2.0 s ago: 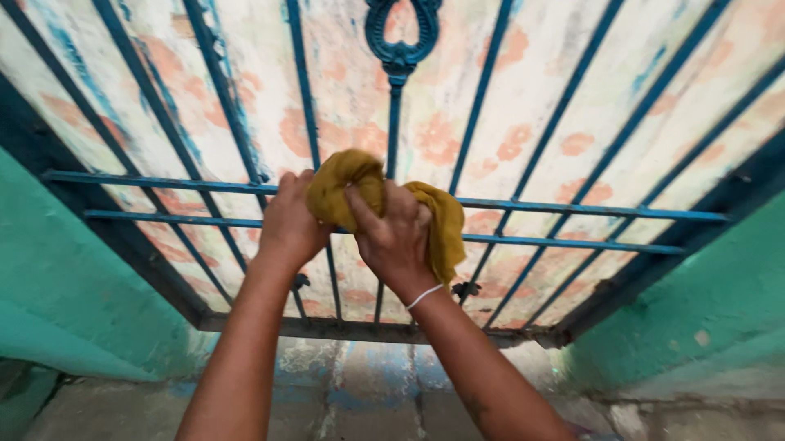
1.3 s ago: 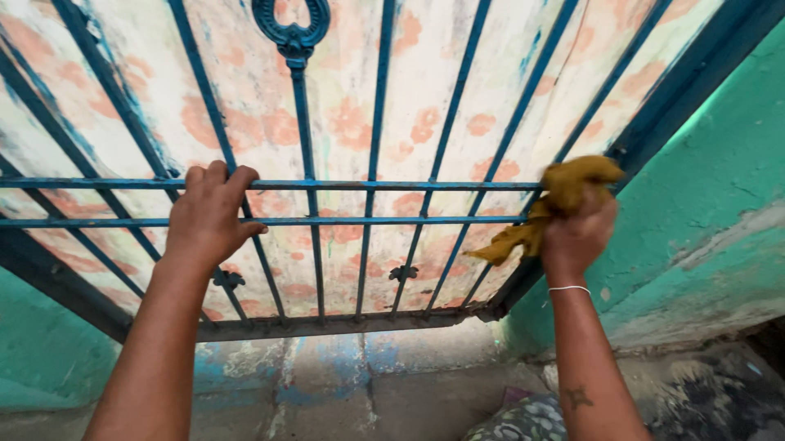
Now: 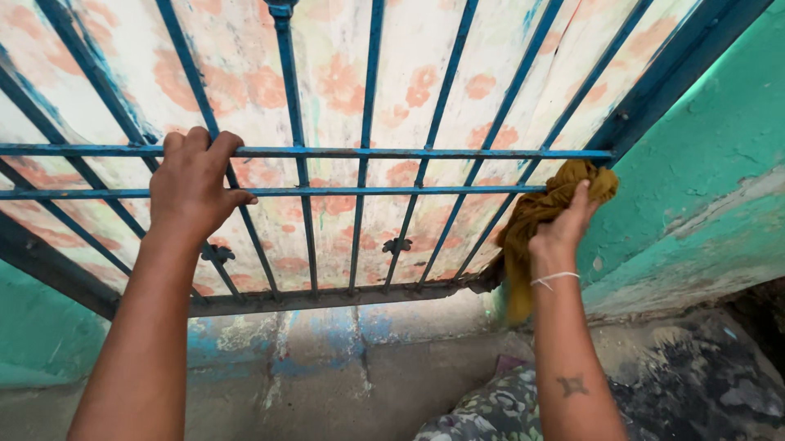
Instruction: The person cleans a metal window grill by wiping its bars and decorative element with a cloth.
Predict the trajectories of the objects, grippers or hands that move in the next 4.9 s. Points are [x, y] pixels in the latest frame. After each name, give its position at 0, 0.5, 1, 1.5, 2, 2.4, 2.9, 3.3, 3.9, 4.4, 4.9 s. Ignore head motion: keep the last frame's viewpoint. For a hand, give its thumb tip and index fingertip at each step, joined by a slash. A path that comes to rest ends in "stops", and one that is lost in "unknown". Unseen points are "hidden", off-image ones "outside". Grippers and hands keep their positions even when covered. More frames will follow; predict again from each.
mustard yellow cloth: [542, 218] [511, 216] [350, 222] [367, 252] [535, 233] [284, 226] [389, 243] [537, 224] [168, 224] [64, 252] [222, 237]
left hand: [250, 202]/[238, 148] [250, 202]/[236, 149] [248, 203]/[234, 150] [245, 205]/[232, 151] [249, 204]/[234, 149] [242, 197]/[236, 151] [250, 206]/[237, 152] [250, 202]/[236, 150] [115, 128]/[76, 93] outside outside
right hand: [582, 189]/[587, 193] [496, 184]/[536, 195] [335, 216]/[368, 192] [399, 223]/[392, 194] [546, 211]/[567, 193] [305, 225]/[284, 209] [432, 223]/[425, 200] [554, 216]/[569, 196] [182, 229]/[159, 210] [57, 242]/[20, 222] [252, 226]/[235, 212]

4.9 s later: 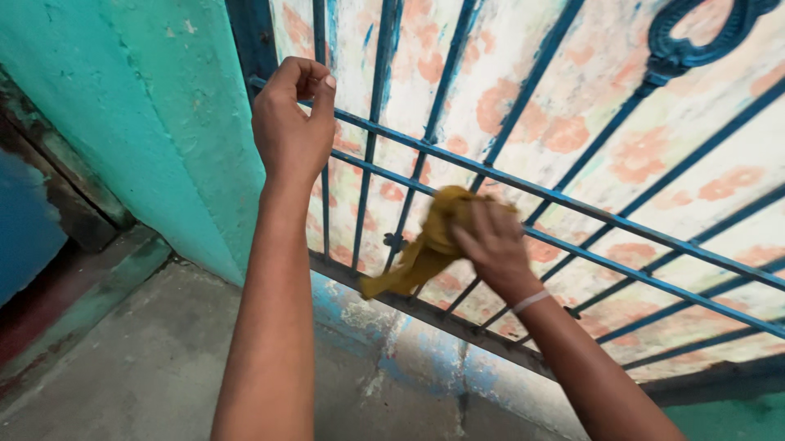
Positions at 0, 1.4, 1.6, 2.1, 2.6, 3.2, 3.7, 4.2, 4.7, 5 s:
mustard yellow cloth: [435, 239] [283, 132] [312, 155] [440, 220] [655, 300] outside outside [739, 299] outside outside
left hand: [328, 82]/[323, 81] [224, 79]/[204, 76] [239, 81]/[215, 72] [352, 128]/[339, 106] [418, 205]/[428, 139] [420, 198]/[426, 147] [416, 195]/[421, 144] [421, 195]/[427, 144] stops
right hand: [462, 241]/[457, 223] [269, 110]/[254, 82] [305, 146]/[286, 123] [465, 199]/[452, 180] [706, 287]/[704, 272] outside outside outside outside outside

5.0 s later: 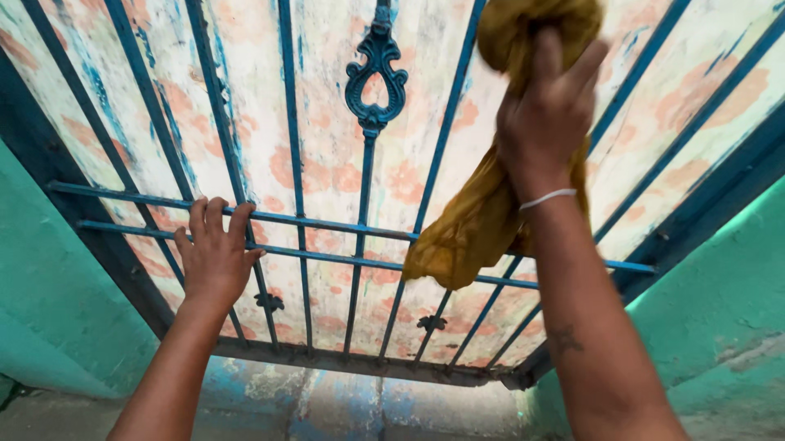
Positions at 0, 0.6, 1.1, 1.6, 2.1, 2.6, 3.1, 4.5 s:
mustard yellow cloth: [503, 165] [465, 225] [428, 162] [397, 250] [382, 362] outside outside [282, 23]
left hand: [259, 253]/[247, 208] [253, 247]/[241, 201] [258, 249]/[247, 205] [318, 289]/[302, 245] [350, 315]/[364, 295] outside outside outside
right hand: [531, 89]/[545, 40] [482, 158]/[489, 119] [447, 37]/[454, 0] [408, 235]/[412, 198] [433, 277]/[427, 242] [526, 204]/[557, 185] [521, 211]/[543, 196] [523, 212]/[550, 196]

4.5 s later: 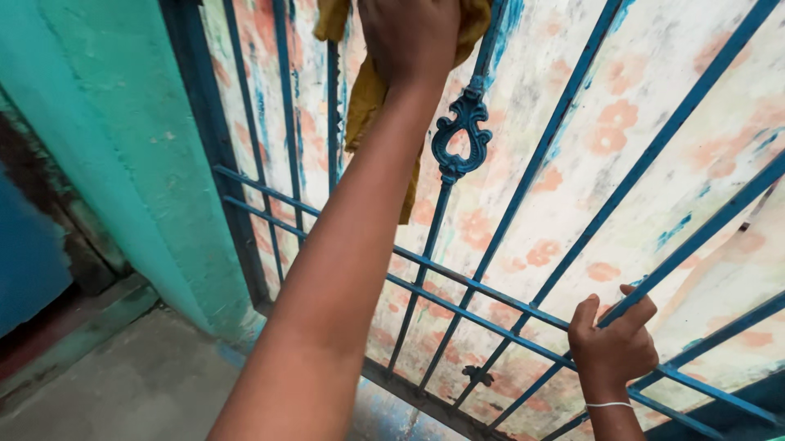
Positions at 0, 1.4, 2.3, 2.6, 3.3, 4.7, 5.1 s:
mustard yellow cloth: [386, 80] [346, 74] [280, 86] [295, 72] [274, 184] [251, 159] [712, 158]
left hand: outside [355, 26]/outside [262, 2]/outside [288, 7]/outside [265, 161]/[232, 143] [257, 156]/[228, 128] [750, 91]/[743, 39]
right hand: [595, 298]/[632, 290] [596, 304]/[627, 302] [595, 311]/[623, 310] [599, 312]/[626, 311] [603, 315]/[626, 313] [593, 297]/[619, 289] [597, 303]/[625, 295]

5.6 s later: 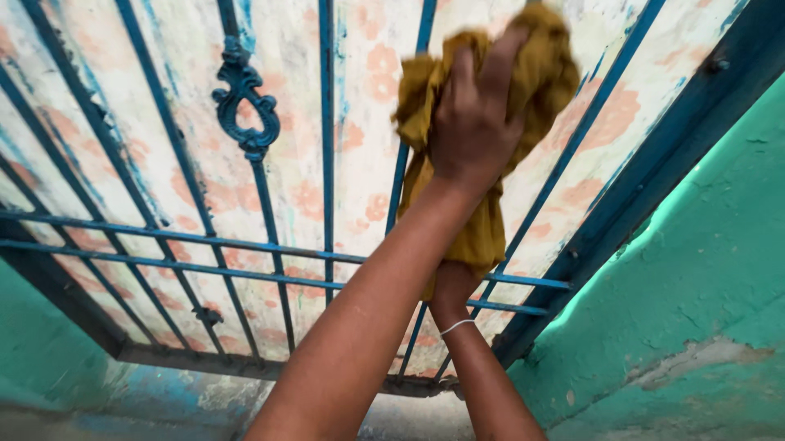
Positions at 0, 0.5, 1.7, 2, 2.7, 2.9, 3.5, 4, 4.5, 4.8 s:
mustard yellow cloth: [485, 129] [478, 316] [585, 144] [517, 262] [544, 76] [511, 96] [449, 261] [470, 146] [413, 113] [393, 248]
left hand: [517, 94]/[512, 36] [453, 265]/[454, 240] [296, 212]/[272, 198] [311, 251]/[272, 216] [317, 262]/[272, 225] [318, 265]/[271, 224] [319, 265]/[274, 233] [274, 264]/[273, 235] [267, 266]/[273, 241] [263, 267]/[269, 244]
right hand: [427, 250]/[440, 252] [452, 337]/[464, 315] [540, 132]/[581, 106] [491, 227]/[526, 213] [472, 91]/[520, 67] [459, 104]/[505, 86] [430, 233]/[463, 228] [446, 115]/[488, 101] [403, 77]/[445, 68] [388, 221]/[409, 211]

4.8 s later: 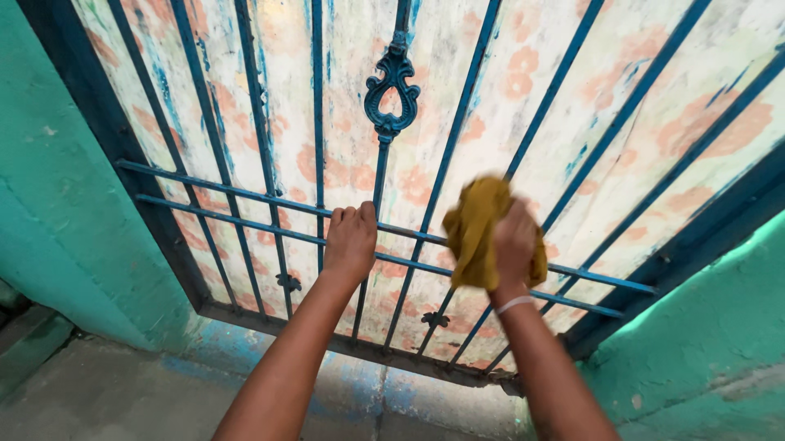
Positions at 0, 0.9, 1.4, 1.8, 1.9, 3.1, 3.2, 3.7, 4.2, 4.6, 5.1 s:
mustard yellow cloth: [488, 233] [457, 150] [422, 180] [434, 153] [436, 159] [447, 134] [443, 133] [414, 179] [394, 161] [336, 289] [346, 302]
left hand: [358, 239]/[367, 218] [359, 239]/[368, 215] [360, 238]/[372, 220] [368, 240]/[373, 208] [365, 232]/[349, 194] [339, 204]/[313, 157] [339, 202]/[313, 156] [335, 206]/[310, 158] [338, 210]/[305, 160] [312, 292]/[306, 237] [288, 280]/[291, 247]
right hand: [485, 207]/[510, 199] [446, 131]/[463, 112] [409, 156]/[432, 127] [413, 138]/[421, 119] [422, 145]/[426, 124] [434, 119]/[445, 96] [437, 113]/[447, 88] [390, 160]/[408, 148] [361, 148]/[368, 145] [340, 240]/[325, 228] [422, 294]/[408, 260]

